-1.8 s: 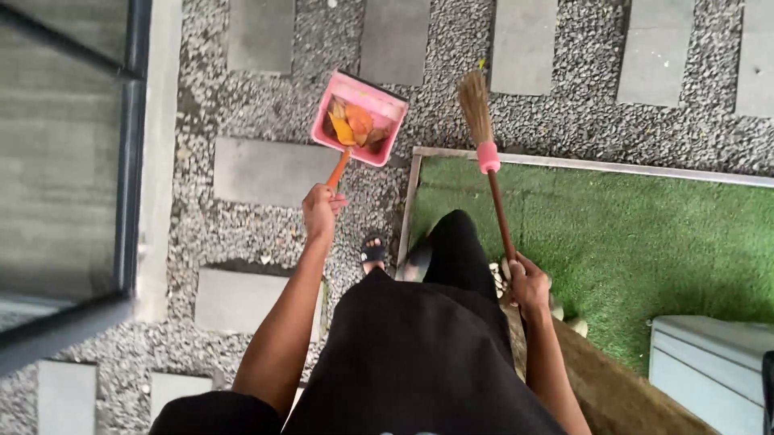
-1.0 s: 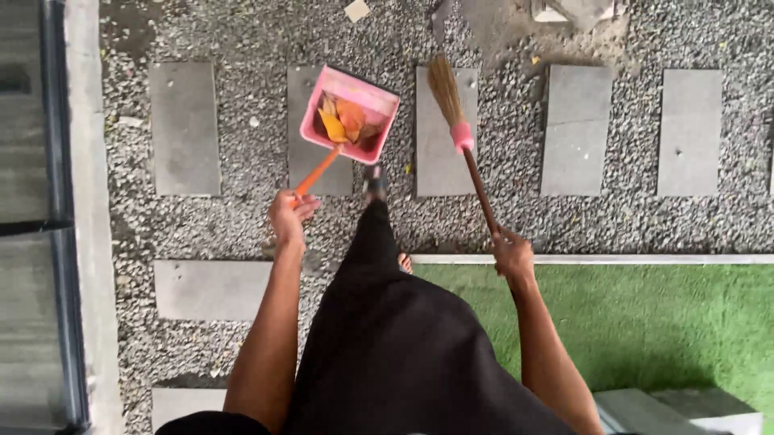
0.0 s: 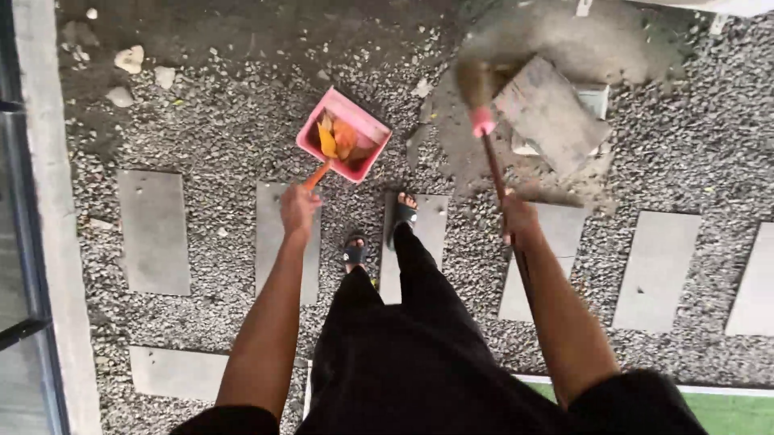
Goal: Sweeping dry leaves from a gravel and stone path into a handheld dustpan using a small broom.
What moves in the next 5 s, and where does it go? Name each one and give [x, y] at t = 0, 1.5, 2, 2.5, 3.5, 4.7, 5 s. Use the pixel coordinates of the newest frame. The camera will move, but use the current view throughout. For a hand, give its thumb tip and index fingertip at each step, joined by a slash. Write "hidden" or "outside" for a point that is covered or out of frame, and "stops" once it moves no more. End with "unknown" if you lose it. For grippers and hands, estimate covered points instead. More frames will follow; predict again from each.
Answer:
pink dustpan with orange handle: [343, 135] [353, 120] [359, 129] [356, 131] [327, 153] [210, 167] [198, 149]
straw broom with pink collar and wooden handle: [484, 124] [493, 170] [454, 176] [451, 198] [386, 197] [307, 153] [289, 124]
pile of yellow, orange and brown leaves: [337, 139] [349, 122] [354, 128] [350, 128] [322, 155] [209, 170] [195, 156]
pale veined dry leaf: hidden [459, 133] [411, 140] [419, 139] [321, 153] [219, 153] [192, 152]
left hand: [305, 185]/[313, 191] [340, 140]/[346, 151] [352, 146]/[354, 155] [355, 151]/[352, 162] [272, 204]/[277, 211] [198, 181]/[214, 185] [171, 169]/[193, 171]
right hand: [503, 218]/[501, 217] [511, 265]/[513, 261] [488, 276]/[489, 272] [473, 276]/[476, 271] [451, 297]/[454, 286] [362, 205]/[368, 198] [367, 188]/[376, 182]

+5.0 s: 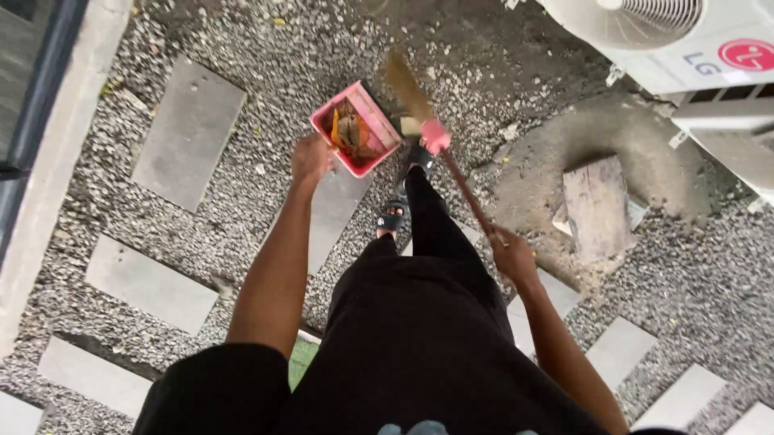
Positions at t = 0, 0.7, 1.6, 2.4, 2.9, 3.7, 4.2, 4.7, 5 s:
pink dustpan with orange handle: [356, 128] outside outside outside outside outside outside outside [283, 1]
straw broom with pink collar and wooden handle: [437, 139] outside outside [480, 5] outside outside outside outside [355, 13]
pile of yellow, orange and brown leaves: [350, 133] outside outside outside outside outside outside outside [278, 7]
large orange-brown leaf: hidden hidden hidden hidden hidden outside outside outside [304, 6]
pale veined dry leaf: [348, 128] outside outside outside outside outside outside outside [274, 7]
left hand: [327, 137]/[335, 143] [303, 70]/[314, 88] [307, 11]/[311, 24] [313, 12]/[319, 28] [319, 11]/[323, 24] outside/[315, 10] outside/[291, 8] outside/[268, 8] outside/[255, 24]
right hand: [488, 234]/[489, 227] [497, 11]/[499, 10] [493, 39]/[494, 48] [505, 108]/[506, 107] [498, 49]/[500, 23] [511, 87]/[510, 82] [486, 58]/[481, 53] [433, 64]/[431, 62] [425, 88]/[424, 81]

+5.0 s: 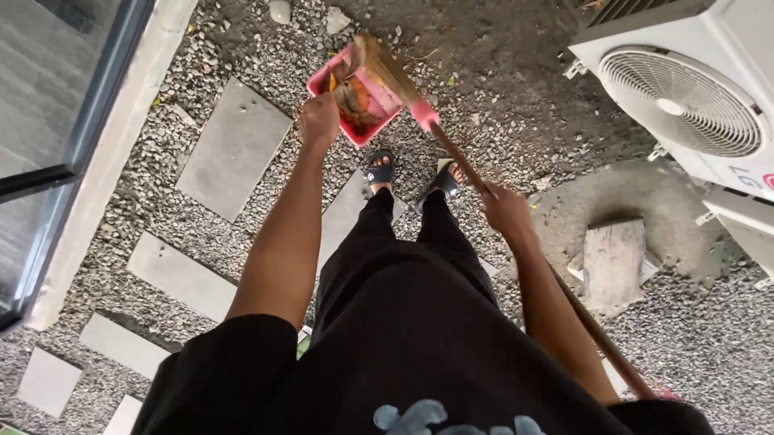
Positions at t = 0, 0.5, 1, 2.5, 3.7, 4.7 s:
pink dustpan with orange handle: [357, 93] [346, 94] [354, 90] [412, 194] [375, 242] [352, 257]
straw broom with pink collar and wooden handle: [424, 116] [404, 89] [440, 143] [518, 247] [420, 275] [413, 288]
pile of yellow, orange and brown leaves: [351, 98] [341, 100] [349, 93] [410, 191] [374, 242] [348, 262]
large orange-brown leaf: [364, 52] [364, 68] [366, 93] [389, 127] hidden hidden
left hand: [328, 93]/[326, 108] [322, 95]/[324, 105] [304, 133]/[313, 137] [342, 223]/[345, 216] [364, 254]/[366, 250] [321, 307]/[328, 310]
right hand: [481, 202]/[480, 188] [447, 177]/[443, 164] [484, 253]/[484, 242] [526, 334]/[528, 323] [458, 356]/[460, 346] [479, 379]/[478, 360]

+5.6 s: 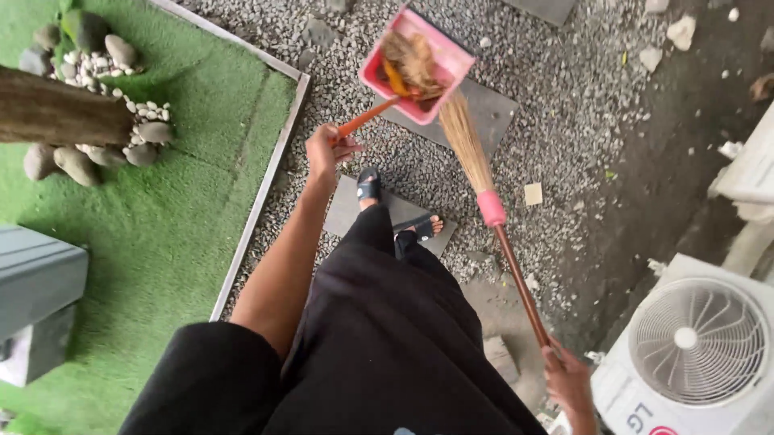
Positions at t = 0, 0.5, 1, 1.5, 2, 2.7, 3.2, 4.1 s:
pink dustpan with orange handle: [416, 66] [289, 4] outside outside outside outside outside outside
straw broom with pink collar and wooden handle: [492, 210] [490, 152] [547, 44] outside outside outside outside outside
pile of yellow, orange and brown leaves: [409, 68] [282, 4] outside outside outside outside outside outside
left hand: [330, 138]/[344, 135] [257, 98]/[266, 100] outside outside outside outside outside outside
right hand: [545, 349]/[546, 336] [507, 273]/[514, 265] [560, 166]/[563, 166] outside outside outside outside outside

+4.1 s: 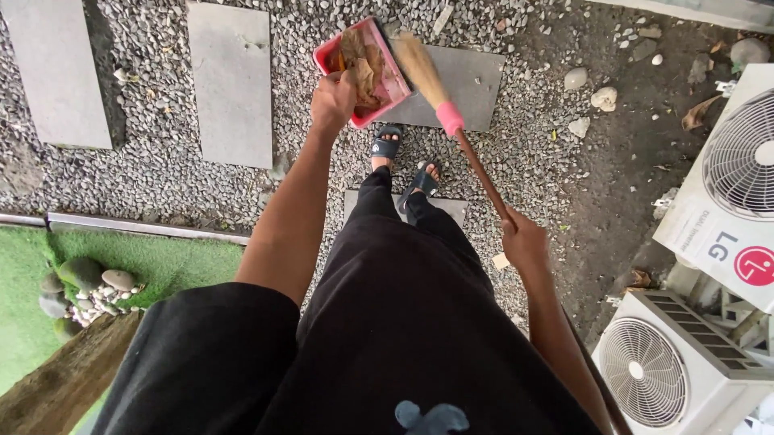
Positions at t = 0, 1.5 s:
pink dustpan with orange handle: [363, 71] [270, 390]
straw broom with pink collar and wooden handle: [450, 118] [438, 222]
pile of yellow, orange and brown leaves: [358, 68] [267, 395]
left hand: [353, 69]/[356, 90] outside
right hand: [503, 225]/[507, 210] [546, 259]/[540, 241]

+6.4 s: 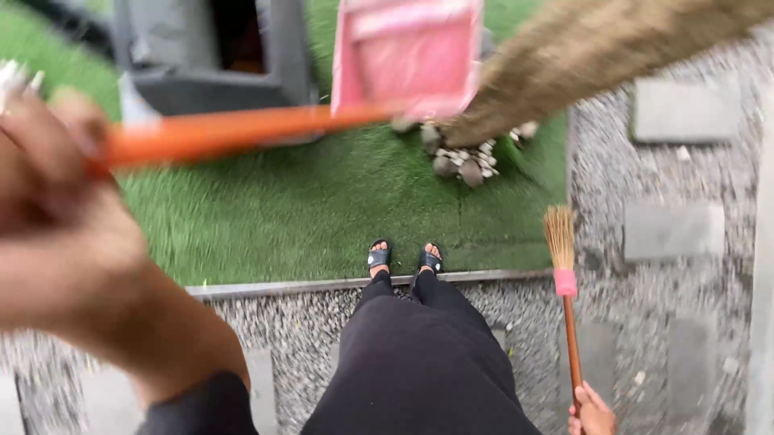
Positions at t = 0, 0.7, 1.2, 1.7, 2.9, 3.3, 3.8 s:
pink dustpan with orange handle: [406, 58] [696, 243] outside outside outside outside outside
straw broom with pink collar and wooden handle: [565, 284] [609, 340] [715, 272] outside outside outside outside
left hand: [27, 188]/[58, 237] [686, 211]/[650, 222] outside outside outside outside outside
right hand: [576, 391]/[583, 383] [587, 429]/[586, 423] [693, 357]/[685, 355] outside/[767, 269] [754, 159]/[739, 165] outside/[771, 144] outside

